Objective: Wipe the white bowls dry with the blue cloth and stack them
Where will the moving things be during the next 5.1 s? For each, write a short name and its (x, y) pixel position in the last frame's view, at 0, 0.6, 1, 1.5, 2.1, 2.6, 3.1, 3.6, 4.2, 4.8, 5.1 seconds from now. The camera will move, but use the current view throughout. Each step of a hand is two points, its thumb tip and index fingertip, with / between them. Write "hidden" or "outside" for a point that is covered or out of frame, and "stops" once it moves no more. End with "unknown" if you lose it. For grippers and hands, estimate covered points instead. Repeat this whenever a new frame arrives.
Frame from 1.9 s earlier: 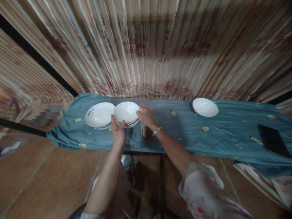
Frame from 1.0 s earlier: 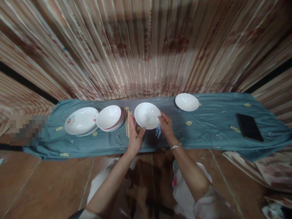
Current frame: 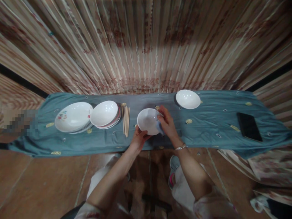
small blue cloth: (160, 124) (152, 125) (150, 124) (147, 121) (155, 111) (158, 115) (156, 122) (154, 126) (151, 122) (150, 118) (153, 114)
left hand: (148, 131)/(143, 124) (149, 130)/(143, 121) (150, 130)/(143, 118) (150, 127)/(143, 117) stops
right hand: (158, 115)/(159, 107) (153, 129)/(149, 124) (150, 130)/(145, 126) (148, 123)/(143, 115) (152, 123)/(148, 114) (156, 123)/(151, 117) (156, 125)/(150, 125) (154, 127)/(148, 129) (150, 123)/(145, 122) (152, 118)/(148, 112) (153, 117)/(150, 110)

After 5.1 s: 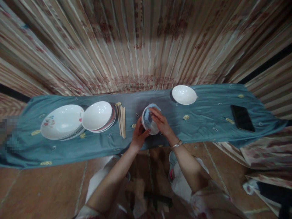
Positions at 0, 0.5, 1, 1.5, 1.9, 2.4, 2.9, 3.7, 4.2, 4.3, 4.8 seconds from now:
small blue cloth: (151, 113) (155, 115) (154, 122) (153, 124) (151, 123) (149, 120) (151, 116) (157, 121) (157, 134) (157, 134) (151, 135)
left hand: (151, 129)/(142, 116) (151, 130)/(142, 117) (151, 130)/(143, 117) (151, 129)/(143, 117) (151, 129)/(142, 117) (152, 130)/(144, 117) (153, 131)/(145, 117) (153, 131)/(144, 117) (153, 130)/(143, 116) (152, 129)/(143, 116) (144, 122)/(144, 116)
right hand: (151, 115)/(147, 109) (154, 119)/(149, 113) (154, 123)/(148, 123) (152, 125)/(146, 128) (149, 123)/(146, 122) (150, 118)/(146, 113) (152, 115)/(150, 107) (162, 119)/(156, 116) (159, 130)/(153, 130) (157, 131)/(152, 132) (150, 132)/(148, 131)

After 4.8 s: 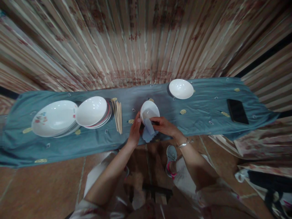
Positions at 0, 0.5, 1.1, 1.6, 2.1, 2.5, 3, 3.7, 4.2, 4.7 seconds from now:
white bowl with red flower pattern: (150, 114) (151, 115) (151, 115) (151, 115) (152, 115) (152, 116) (151, 115) (152, 113) (156, 111) (156, 115)
small blue cloth: (148, 130) (147, 118) (147, 114) (148, 115) (151, 122) (149, 115) (148, 114) (152, 116) (166, 110) hidden
left hand: (140, 117)/(141, 112) (142, 118)/(143, 112) (151, 126)/(142, 112) (151, 126)/(142, 112) (152, 127)/(144, 112) (153, 128)/(144, 112) (153, 127)/(143, 111) (150, 126)/(144, 112) (147, 121)/(144, 112) (136, 111)/(140, 112)
right hand: (146, 127)/(145, 126) (146, 113)/(146, 116) (147, 113)/(143, 110) (152, 114)/(149, 114) (149, 120)/(144, 120) (148, 115)/(144, 112) (151, 116)/(146, 113) (146, 122)/(147, 123) (161, 109)/(162, 115) unknown

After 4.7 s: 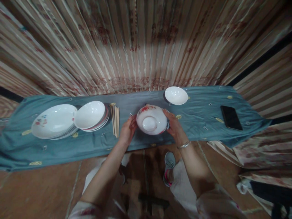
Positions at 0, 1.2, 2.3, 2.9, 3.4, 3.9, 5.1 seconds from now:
white bowl with red flower pattern: (152, 120) (144, 117) (144, 118) (144, 118) (146, 118) (148, 116) (141, 119)
small blue cloth: hidden (146, 110) (144, 111) (150, 110) (156, 111) (157, 105) (147, 109)
left hand: (132, 115)/(136, 116) (137, 117)/(138, 118) (139, 118)/(139, 119) (138, 118)/(139, 119) (137, 117)/(139, 120) (141, 121)/(141, 120) (137, 119)/(137, 116)

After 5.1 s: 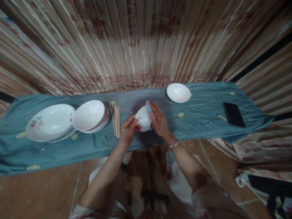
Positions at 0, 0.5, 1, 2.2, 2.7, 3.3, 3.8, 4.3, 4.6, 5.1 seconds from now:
small blue cloth: (149, 108) (155, 110) (149, 109) (156, 111) (157, 105) (151, 107) (145, 112) (150, 111) (153, 113) (153, 113)
left hand: (139, 118)/(139, 115) (138, 118)/(138, 115) (139, 119)/(139, 116) (139, 119)/(139, 116) (141, 125)/(143, 122) (139, 119)/(138, 115) (136, 120)/(137, 116) stops
right hand: (150, 114)/(146, 104) (157, 109)/(152, 106) (150, 115)/(147, 103) (158, 111)/(153, 108) (161, 105)/(154, 101) (149, 110)/(147, 102) (139, 124)/(139, 108) (148, 117)/(147, 105) (154, 116)/(150, 108) (153, 115)/(149, 106)

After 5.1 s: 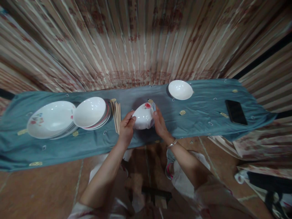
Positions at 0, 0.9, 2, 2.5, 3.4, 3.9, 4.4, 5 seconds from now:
white bowl with red flower pattern: (143, 116) (143, 117) (144, 116) (149, 115) (143, 117) (143, 116) (143, 115) (146, 115)
small blue cloth: (154, 109) (147, 109) (155, 113) (157, 106) (149, 109) (152, 107) (154, 108) (156, 106)
right hand: (154, 112)/(151, 103) (143, 121)/(143, 103) (157, 111)/(151, 105) (163, 103)/(152, 99) (145, 118)/(144, 103) (151, 114)/(150, 101) (153, 113)/(152, 103) (157, 109)/(153, 100)

